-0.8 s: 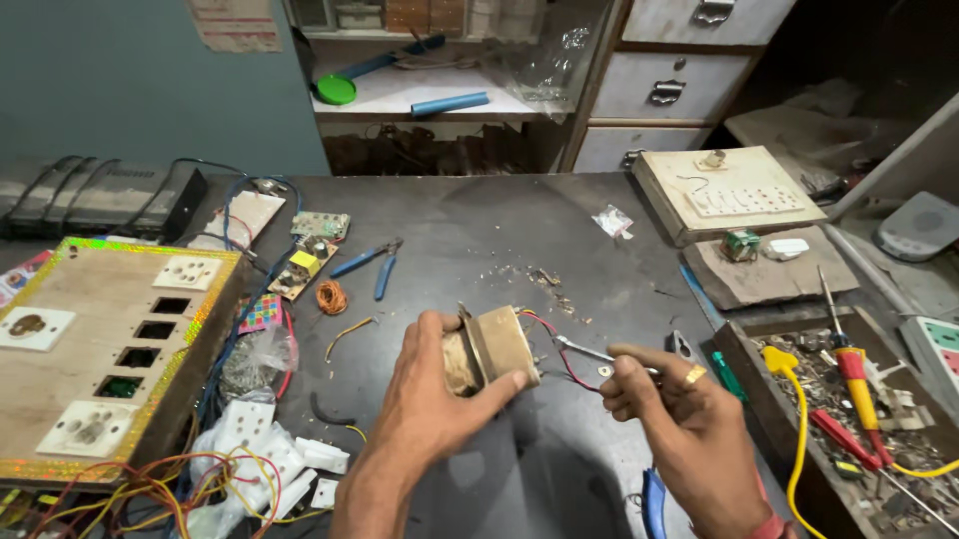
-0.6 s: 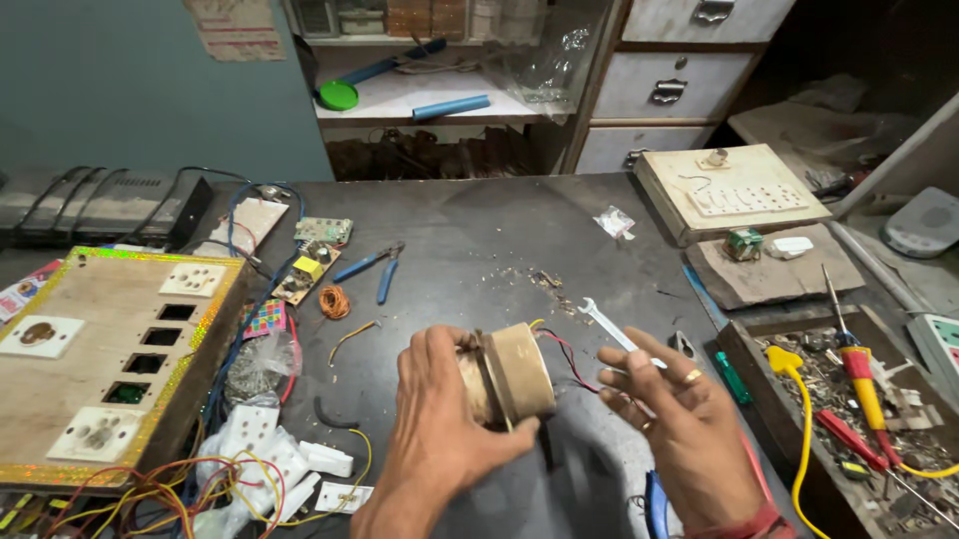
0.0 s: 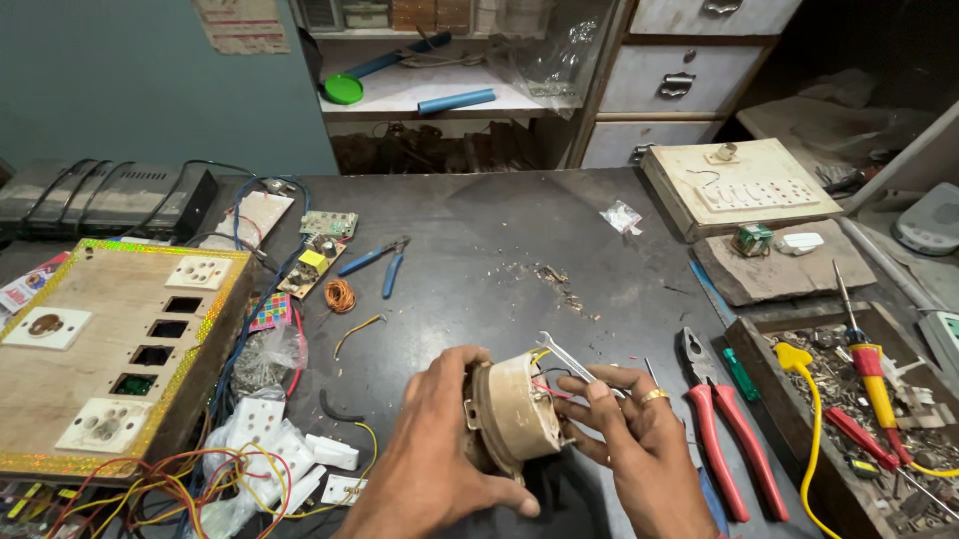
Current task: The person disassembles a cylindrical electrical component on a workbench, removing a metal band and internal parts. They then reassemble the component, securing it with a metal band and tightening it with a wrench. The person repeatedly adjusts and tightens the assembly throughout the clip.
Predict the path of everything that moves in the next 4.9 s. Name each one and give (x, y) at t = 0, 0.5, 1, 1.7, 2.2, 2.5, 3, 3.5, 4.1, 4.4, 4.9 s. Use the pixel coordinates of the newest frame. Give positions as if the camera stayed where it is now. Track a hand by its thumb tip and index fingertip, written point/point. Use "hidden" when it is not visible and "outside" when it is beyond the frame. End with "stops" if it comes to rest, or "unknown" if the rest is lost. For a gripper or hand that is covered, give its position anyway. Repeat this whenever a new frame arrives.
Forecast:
beige cylindrical motor with wires: (509, 410) (508, 358) (513, 358) (513, 360) (514, 360) (518, 358) (517, 359) (516, 353) (516, 353) (521, 350) (514, 355)
small silver wrench: (580, 370) (616, 344) (603, 367) (585, 378) (567, 343) (561, 315) (589, 359) (577, 401) (547, 307) (559, 307) (580, 387)
left hand: (529, 505)/(487, 352) (512, 429)/(498, 310) (529, 424)/(499, 311) (531, 426)/(499, 311) (521, 421)/(501, 314) (521, 416)/(502, 313) (527, 413)/(499, 313) stops
right hand: (597, 382)/(586, 378) (625, 355)/(623, 337) (617, 368)/(619, 336) (578, 383)/(588, 348) (555, 361)/(556, 317) (549, 282)/(556, 287) (588, 346)/(600, 357) (593, 427)/(590, 403) (533, 244)/(535, 277) (542, 280)/(548, 307) (595, 390)/(594, 420)

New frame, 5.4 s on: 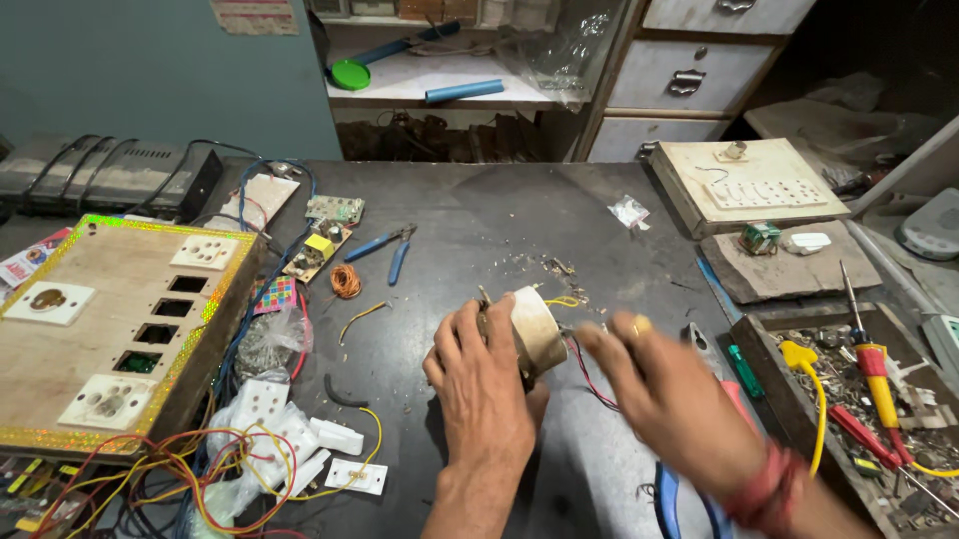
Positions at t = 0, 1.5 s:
small silver wrench: (587, 334) (577, 297)
right hand: (586, 342)/(603, 357) (572, 250)/(577, 282)

